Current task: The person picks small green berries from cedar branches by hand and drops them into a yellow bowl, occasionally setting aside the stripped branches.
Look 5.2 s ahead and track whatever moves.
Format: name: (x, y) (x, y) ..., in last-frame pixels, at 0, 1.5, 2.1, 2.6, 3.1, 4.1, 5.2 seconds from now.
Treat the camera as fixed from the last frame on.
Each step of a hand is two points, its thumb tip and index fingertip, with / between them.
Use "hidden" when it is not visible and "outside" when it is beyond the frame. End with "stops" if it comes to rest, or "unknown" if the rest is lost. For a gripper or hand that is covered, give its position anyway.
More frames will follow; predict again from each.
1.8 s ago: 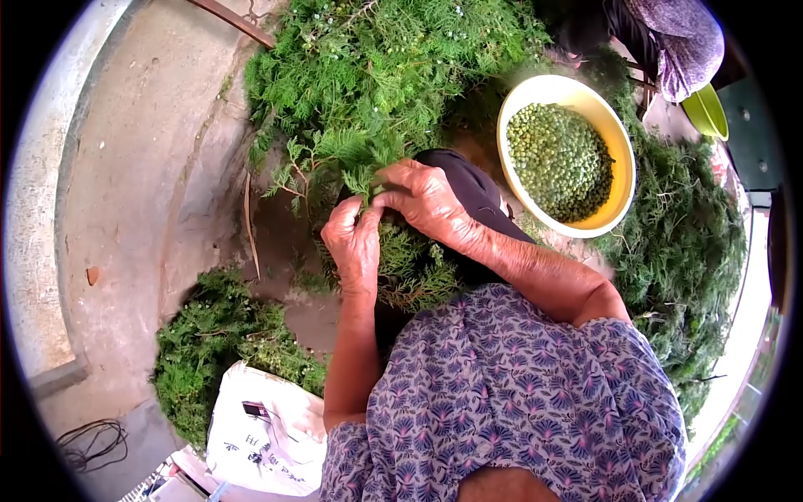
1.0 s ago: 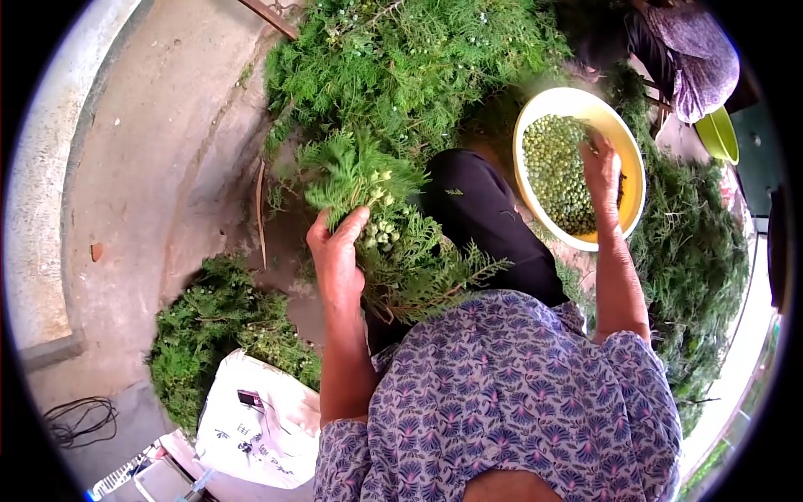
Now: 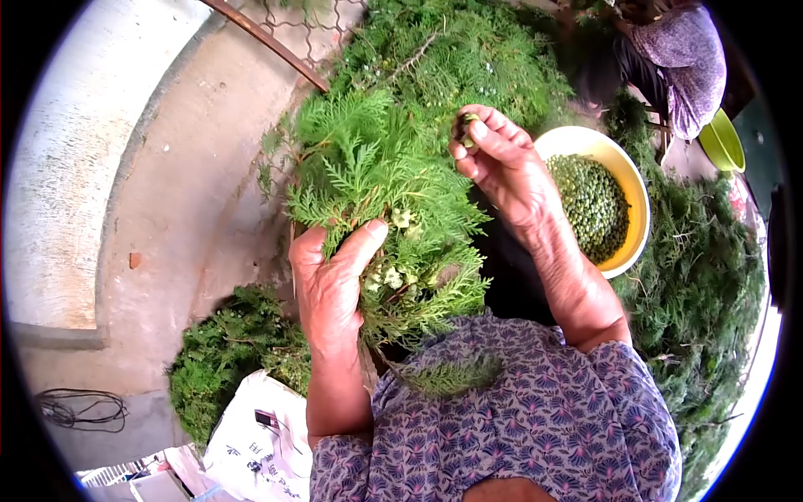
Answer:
leafy cedar branch: (391, 232) (428, 220) (427, 236) (428, 241) (417, 244) (427, 232) (425, 236)
left hand: (377, 226)/(365, 204) (431, 216)/(416, 199) (388, 219)/(407, 210) (388, 223)/(411, 210) (382, 213)/(415, 207) (411, 219)/(425, 209) (428, 224)/(414, 225)
right hand: (478, 125)/(467, 116) (447, 200)/(442, 206) (611, 162)/(624, 150) (462, 198)/(454, 193) (433, 252)/(437, 232) (460, 239)/(437, 213) (458, 211)/(449, 198)

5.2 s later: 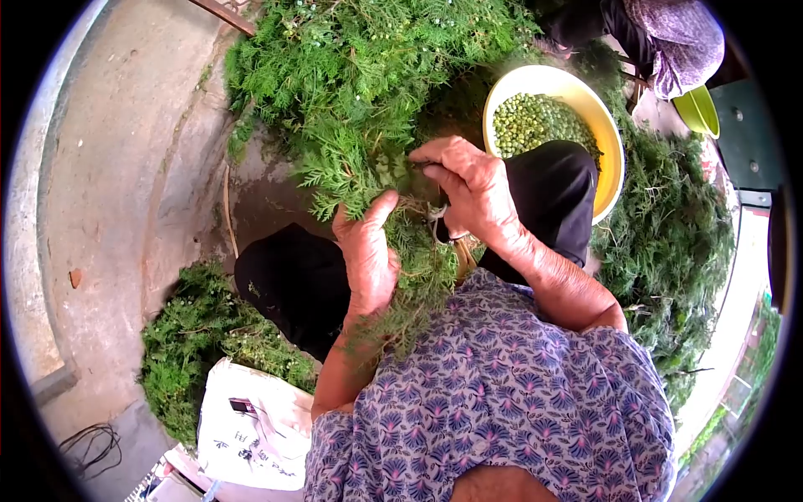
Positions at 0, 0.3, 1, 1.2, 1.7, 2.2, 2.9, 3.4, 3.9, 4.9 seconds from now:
left hand: (390, 190)/(370, 189) (390, 201)/(369, 203) (391, 222)/(386, 198) (388, 225)/(386, 202) (390, 228)/(387, 208) (393, 224)/(384, 206) (382, 203)/(364, 185) (390, 215)/(383, 197) (372, 203)/(388, 192) (369, 188)/(385, 186)
right hand: (431, 171)/(419, 156) (422, 186)/(401, 167) (445, 142)/(441, 138) (449, 143)/(440, 136) (411, 208)/(400, 188) (398, 210)/(389, 201) (409, 203)/(399, 186) (444, 139)/(432, 155) (409, 191)/(402, 180) (521, 114)/(527, 105)

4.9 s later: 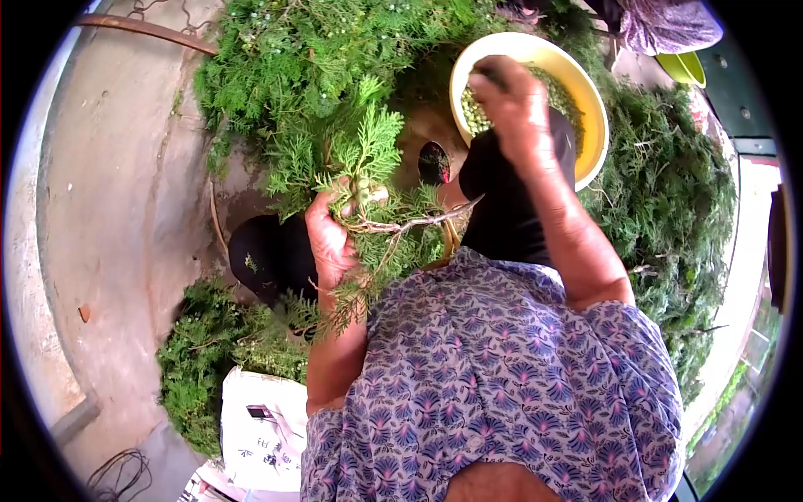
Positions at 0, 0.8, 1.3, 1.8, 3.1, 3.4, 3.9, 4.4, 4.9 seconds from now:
leafy cedar branch: (361, 188) (342, 174) (359, 186) (370, 180) (368, 159) (371, 169) (364, 179) (359, 178) (320, 152)
left hand: (329, 183)/(345, 179) (344, 175)/(360, 168) (404, 195)/(374, 166) (379, 185)/(377, 173) (358, 192)/(359, 195) (367, 195)/(364, 191) (353, 199)/(354, 183) (343, 198)/(342, 181) (269, 163)/(279, 153)
right hand: (470, 81)/(475, 72) (371, 193)/(374, 162) (376, 166)/(381, 151) (366, 161)/(352, 146) (380, 170)/(373, 151) (380, 179)/(371, 162) (396, 142)/(389, 135) (394, 134)/(390, 153) (580, 71)/(584, 51)

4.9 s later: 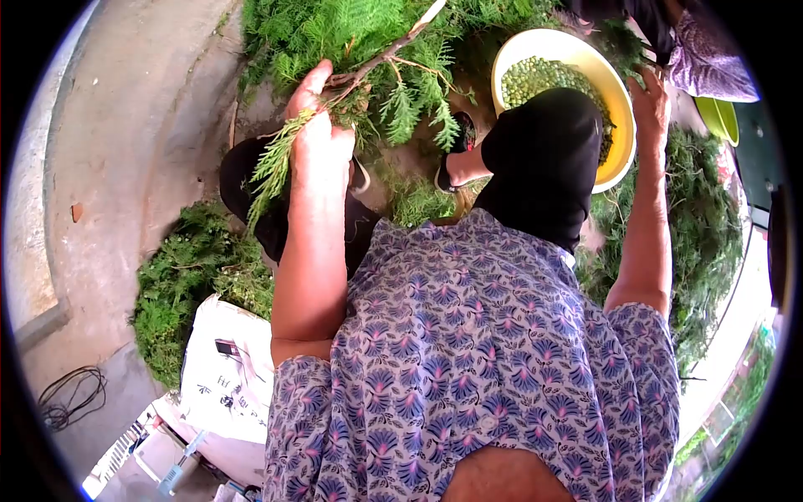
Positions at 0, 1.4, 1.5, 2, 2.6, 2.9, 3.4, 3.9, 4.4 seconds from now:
leafy cedar branch: (370, 69) (413, 61) (413, 67) (426, 57) (427, 32) (410, 37) (395, 45) (386, 47) (429, 51)
left hand: (319, 65)/(329, 62) (377, 49)/(375, 48) (383, 38)/(380, 44) (297, 55)/(306, 52) (428, 109)/(426, 96) (405, 76)/(405, 65) (389, 73)/(392, 66) (389, 82)/(384, 74) (346, 98)/(346, 92)
right hand: (625, 74)/(633, 59) (462, 87)/(450, 73) (459, 99)/(447, 87) (480, 65)/(477, 54) (512, 59)/(500, 60) (490, 78)/(483, 74) (481, 83)/(482, 84) (483, 105)/(486, 104) (500, 76)/(498, 68)

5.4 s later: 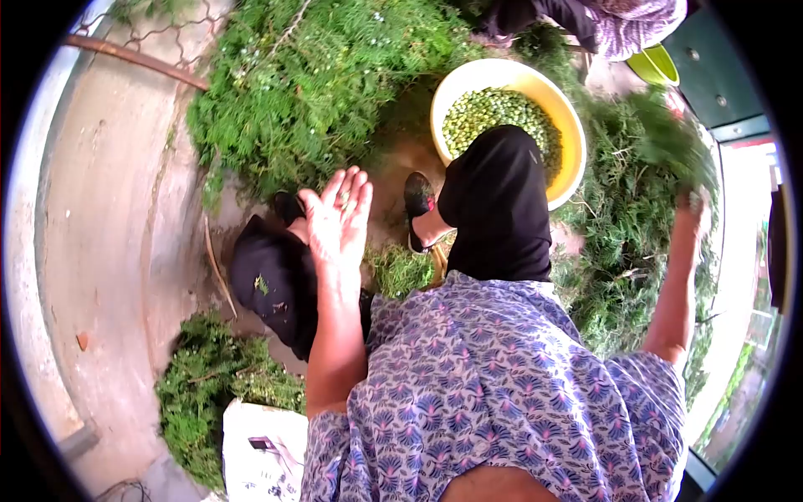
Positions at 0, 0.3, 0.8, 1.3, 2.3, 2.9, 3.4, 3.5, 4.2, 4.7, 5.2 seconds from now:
small cedar sprig: hidden hidden hidden hidden hidden hidden hidden hidden (339, 138) (289, 114) (263, 125)
left hand: (298, 193)/(340, 175) (299, 187)/(354, 159) (445, 193)/(454, 161) (339, 189)/(367, 175) (291, 247)/(300, 237) (317, 297)/(290, 276) (191, 169)/(198, 163) (189, 171)/(196, 166) (186, 160)/(196, 156) (201, 148)/(208, 148) (261, 129)/(257, 128)
right hand: (688, 186)/(697, 183) (634, 180)/(622, 179) (481, 149)/(452, 170) (542, 131)/(553, 116) unknown

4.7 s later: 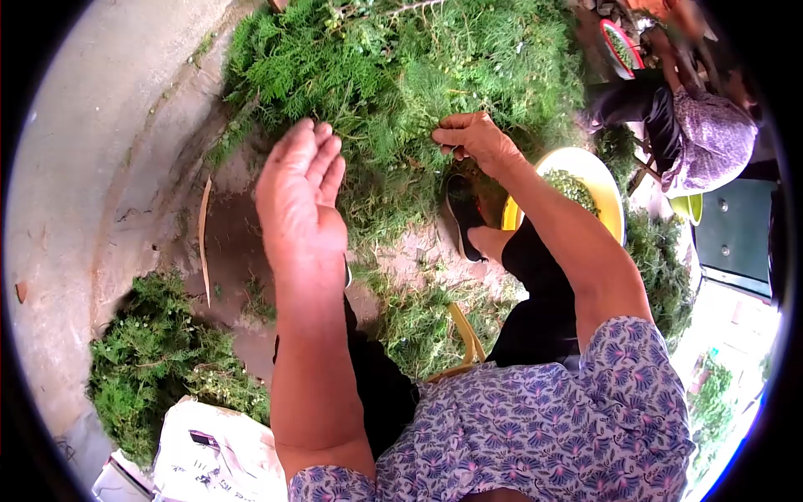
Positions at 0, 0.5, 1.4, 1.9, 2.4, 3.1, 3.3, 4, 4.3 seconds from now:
small cedar sprig: (418, 125) (428, 154) hidden hidden hidden hidden hidden hidden hidden
tiny cedar sprig with berries: hidden hidden hidden hidden hidden (342, 127) (372, 136) (350, 141) (392, 162)
left hand: (310, 129)/(312, 128) (421, 159)/(408, 146) (320, 109)/(332, 113) (245, 121)/(261, 115) (226, 128)/(246, 121) (356, 149)/(361, 148) (381, 161)/(388, 161) (362, 136)/(370, 136) (418, 182)/(424, 189)
right hand: (434, 133)/(436, 136) (435, 215)/(433, 203) (610, 335)/(612, 334) (452, 159)/(450, 160) (376, 200)/(389, 180) (364, 232)/(358, 190) (404, 169)/(414, 144) (377, 212)/(380, 195) (427, 178)/(413, 203)

